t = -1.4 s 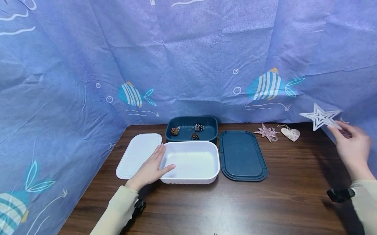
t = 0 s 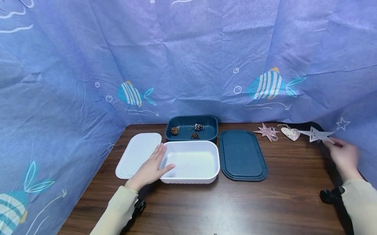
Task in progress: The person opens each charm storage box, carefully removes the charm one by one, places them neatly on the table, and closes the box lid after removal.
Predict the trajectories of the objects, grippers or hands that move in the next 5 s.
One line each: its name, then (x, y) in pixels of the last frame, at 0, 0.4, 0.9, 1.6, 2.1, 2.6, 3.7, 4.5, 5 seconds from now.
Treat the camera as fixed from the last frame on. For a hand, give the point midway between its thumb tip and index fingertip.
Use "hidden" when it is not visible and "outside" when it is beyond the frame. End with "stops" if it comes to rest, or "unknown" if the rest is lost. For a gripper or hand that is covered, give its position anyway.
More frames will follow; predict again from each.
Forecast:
large silver star ornament: (316, 135) (318, 133) (307, 132) stops
right hand: (331, 140) (330, 137) (319, 137) (320, 141) (308, 136) (270, 138) (255, 145) (254, 145) (258, 141)

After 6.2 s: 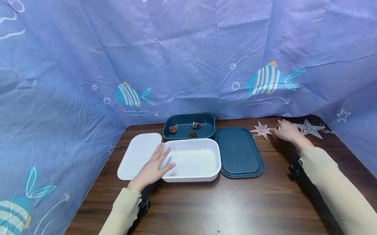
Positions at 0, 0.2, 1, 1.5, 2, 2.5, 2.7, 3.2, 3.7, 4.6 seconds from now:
dark brown pine cone: (193, 134) (193, 134) (193, 134) (193, 134) (192, 134) (193, 132) (193, 133) (195, 132) (194, 128) (192, 109)
right hand: (277, 126) (266, 115) (214, 106) (196, 118) (191, 131) (191, 135) (191, 136) (192, 136) (191, 133) (192, 107)

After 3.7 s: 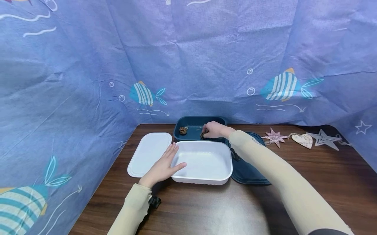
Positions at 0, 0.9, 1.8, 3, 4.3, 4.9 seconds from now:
dark brown pine cone: (205, 131) (205, 112) (239, 102) (277, 127) (279, 157) (279, 159)
right hand: (203, 134) (205, 109) (241, 98) (280, 124) (279, 153) (281, 156)

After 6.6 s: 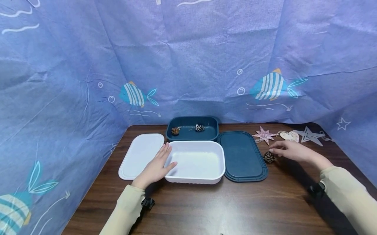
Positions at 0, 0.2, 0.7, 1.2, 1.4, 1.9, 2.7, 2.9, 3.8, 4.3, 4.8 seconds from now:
right hand: (271, 150) (271, 147) (265, 132) (251, 119) (246, 114) (231, 107) (207, 97) (204, 98) (198, 119) (198, 127) (197, 130)

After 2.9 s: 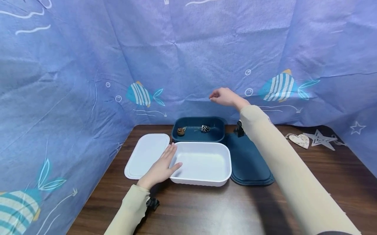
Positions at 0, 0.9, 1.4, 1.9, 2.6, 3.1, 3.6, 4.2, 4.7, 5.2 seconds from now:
white-tipped pine cone: (205, 129) (205, 129) (204, 128) (202, 129) (201, 133) (202, 129) (201, 120) (205, 110) (220, 104) (237, 103)
right hand: (210, 99) (204, 120) (204, 127) (203, 130) (201, 133) (203, 129) (201, 121) (205, 111) (220, 105) (238, 103)

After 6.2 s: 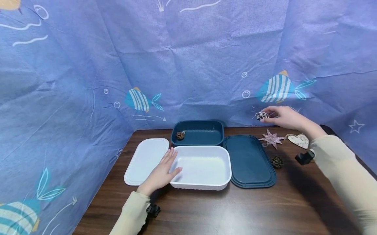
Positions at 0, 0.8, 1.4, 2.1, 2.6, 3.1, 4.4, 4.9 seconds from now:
white-tipped pine cone: (262, 116) (282, 124) (293, 136) (297, 158) stops
right hand: (262, 116) (283, 124) (294, 136) (298, 159) (302, 161) (306, 158) (299, 147) (281, 128)

